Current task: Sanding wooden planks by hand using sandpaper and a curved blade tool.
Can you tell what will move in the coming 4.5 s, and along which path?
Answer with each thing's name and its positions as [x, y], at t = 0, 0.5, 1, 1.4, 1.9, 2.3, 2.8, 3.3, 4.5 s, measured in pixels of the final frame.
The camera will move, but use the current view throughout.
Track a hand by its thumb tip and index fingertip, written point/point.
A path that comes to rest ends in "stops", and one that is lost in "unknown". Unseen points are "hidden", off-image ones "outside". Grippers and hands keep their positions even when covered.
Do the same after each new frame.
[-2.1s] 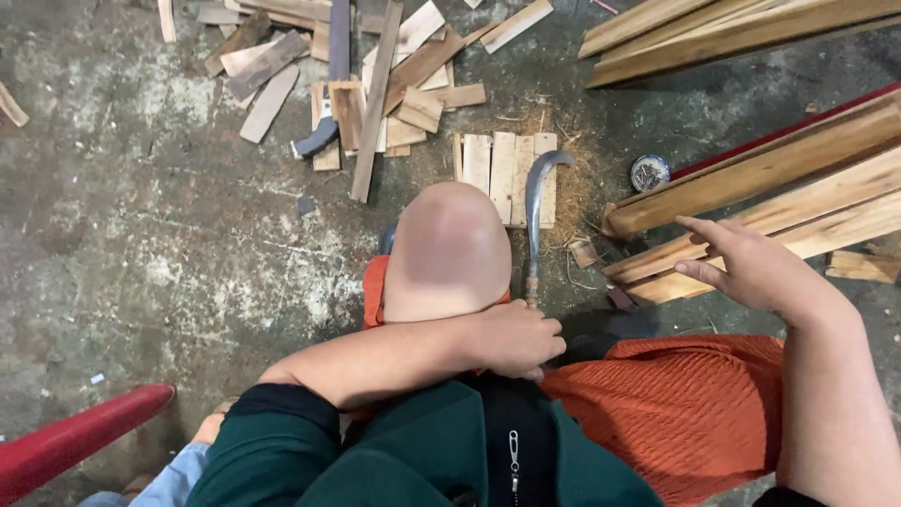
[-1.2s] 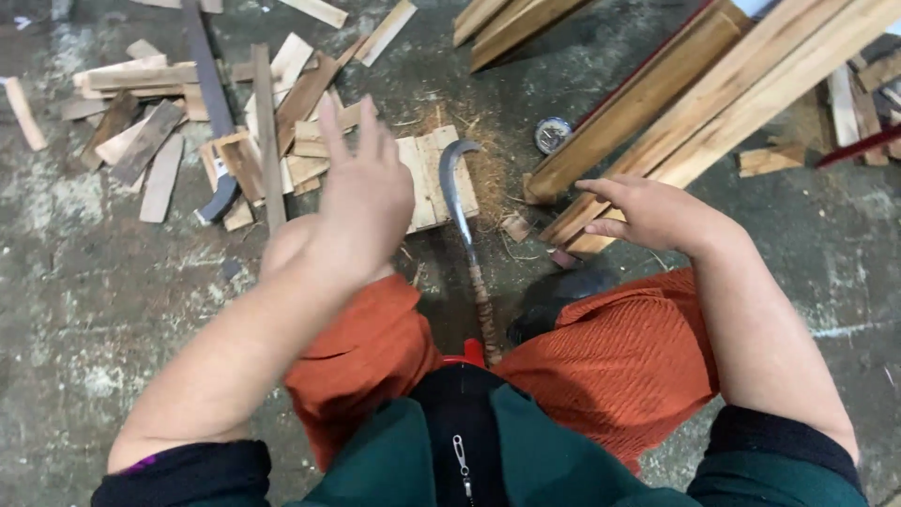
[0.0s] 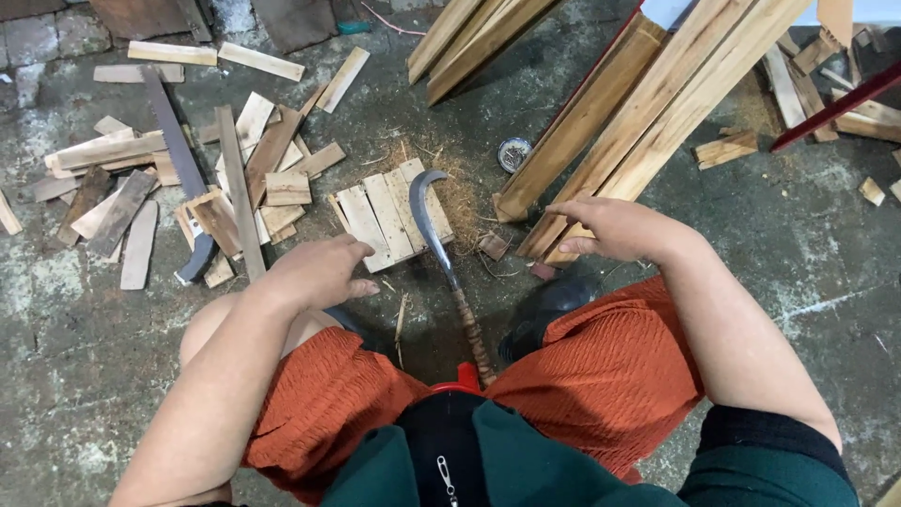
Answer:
left hand: [372, 289]/[366, 258] [373, 291]/[368, 259] [374, 290]/[368, 259] [373, 300]/[372, 260] [372, 307]/[371, 260] [370, 310]/[372, 261] [371, 310]/[371, 262] [372, 312]/[371, 265] [356, 321]/[354, 269]

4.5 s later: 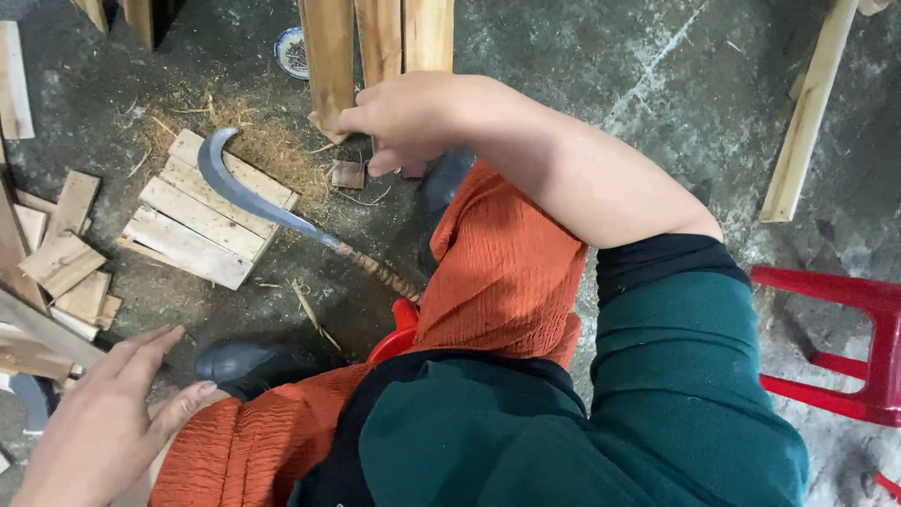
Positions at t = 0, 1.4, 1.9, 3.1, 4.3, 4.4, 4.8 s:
left hand: [212, 386]/[173, 330] [232, 382]/[197, 348] [218, 366]/[190, 359] outside [139, 445]/[32, 454] [126, 437]/[69, 444] [63, 464]/[96, 424]
right hand: [376, 170]/[339, 128] [367, 154]/[322, 119] [301, 137]/[250, 123] [186, 171]/[142, 149] [184, 181]/[142, 158] stops

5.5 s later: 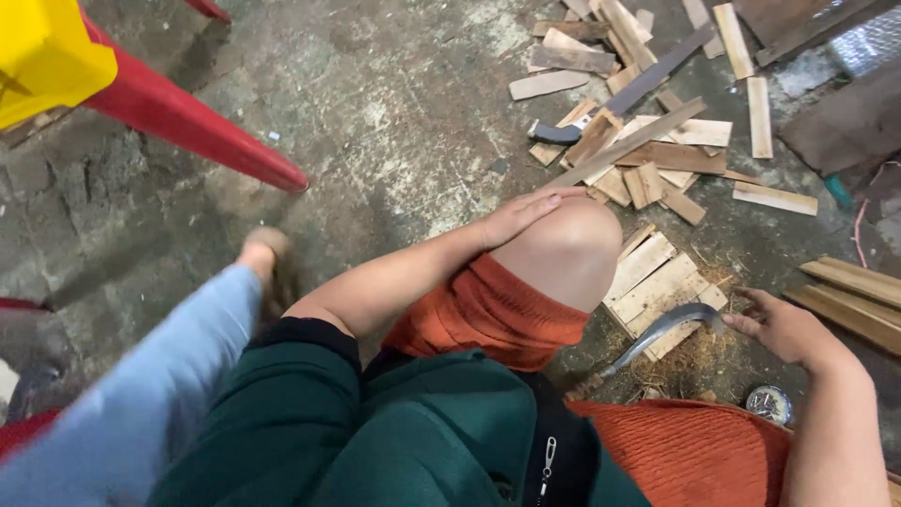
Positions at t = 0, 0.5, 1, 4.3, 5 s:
left hand: [559, 198]/[585, 191] [570, 282]/[584, 204] [603, 250]/[584, 244] outside [681, 183]/[679, 182]
right hand: [721, 320]/[735, 291] [718, 315]/[733, 289] [728, 335]/[747, 303] [627, 423]/[633, 432] [702, 415]/[713, 388]

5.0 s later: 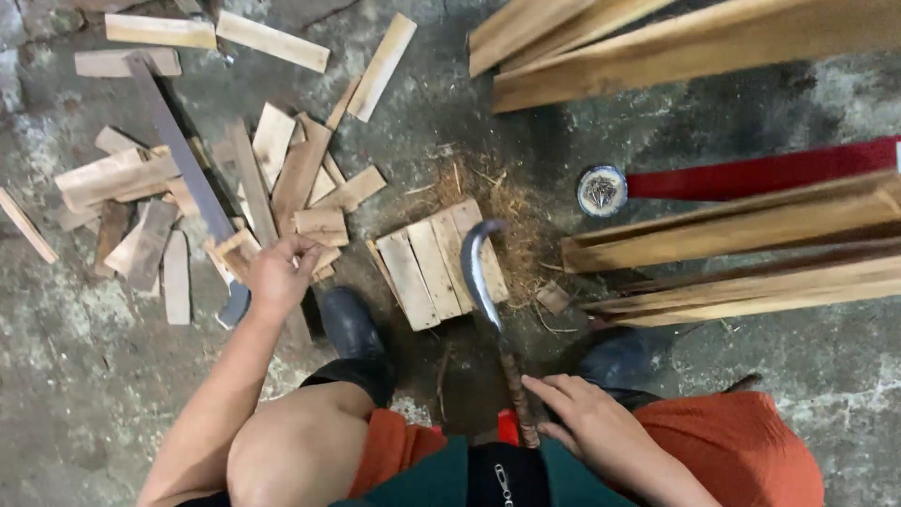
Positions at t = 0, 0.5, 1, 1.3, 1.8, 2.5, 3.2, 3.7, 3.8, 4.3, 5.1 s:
long wooden plank with dark grain streaks: [753, 275] [753, 275] [753, 275] [753, 275] [721, 291] [751, 322] [725, 299] [738, 333] [726, 336] [715, 334] [713, 331]
left hand: [314, 249]/[313, 248] [390, 324]/[399, 290] outside/[466, 472] outside outside/[451, 474] [452, 498]/[463, 435] [442, 462]/[441, 399] [455, 504]/[457, 434] outside/[461, 441] outside/[445, 440] [420, 477]/[416, 410]
right hand: [540, 428]/[525, 380] [578, 493]/[570, 440] outside/[592, 495] [682, 452]/[795, 394] [795, 216]/outside [794, 272]/[899, 266] [637, 300]/[793, 335] [692, 287]/[820, 314] [696, 276]/[822, 307] [743, 247]/[840, 276] [704, 247]/[808, 261]

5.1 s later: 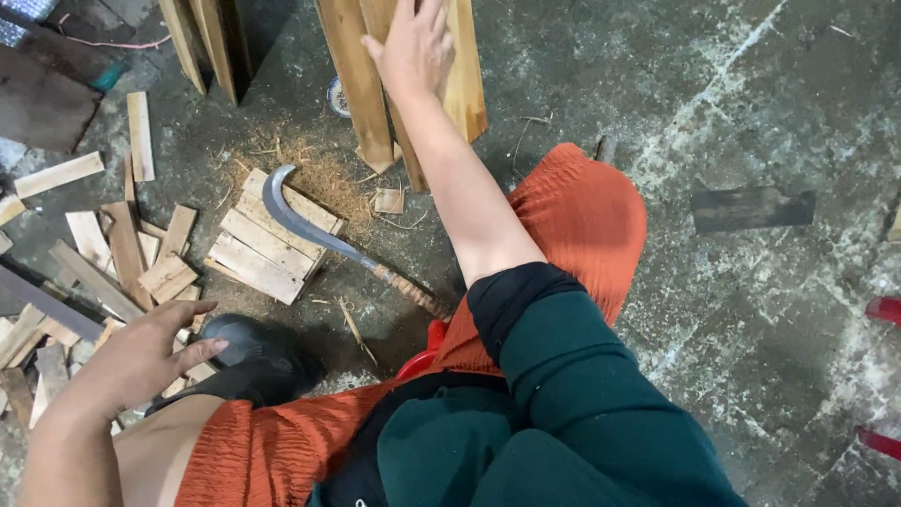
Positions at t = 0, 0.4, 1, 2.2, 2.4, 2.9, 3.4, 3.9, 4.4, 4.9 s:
left hand: [227, 344]/[214, 304] [230, 358]/[220, 314] [196, 362]/[190, 312] [189, 373]/[188, 323] [190, 373]/[185, 327] stops
right hand: [361, 37]/outside [466, 20]/outside outside outside outside outside outside outside outside outside

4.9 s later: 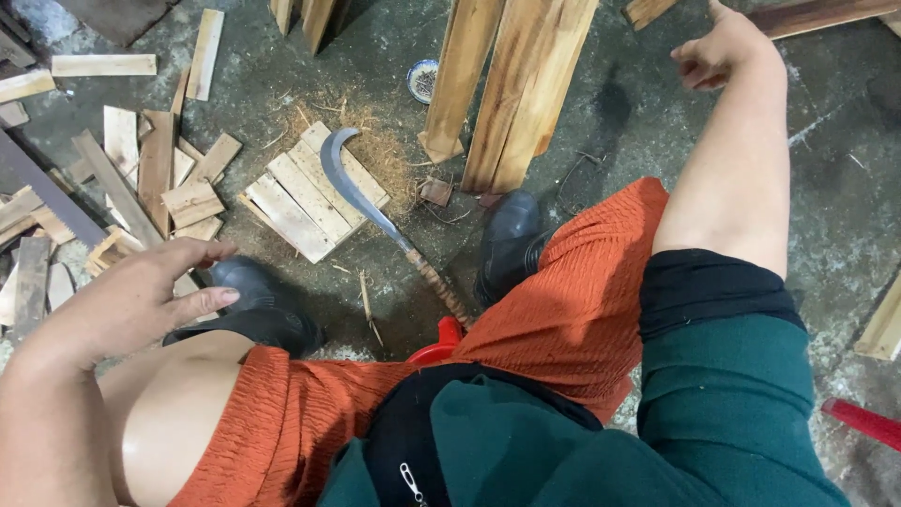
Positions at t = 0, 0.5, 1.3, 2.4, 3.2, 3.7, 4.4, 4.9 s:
right hand: [680, 60]/outside [675, 54]/[692, 22] [674, 58]/outside [670, 50]/outside [670, 50]/outside [668, 51]/[693, 15] [668, 50]/[687, 23] [670, 52]/[687, 23]

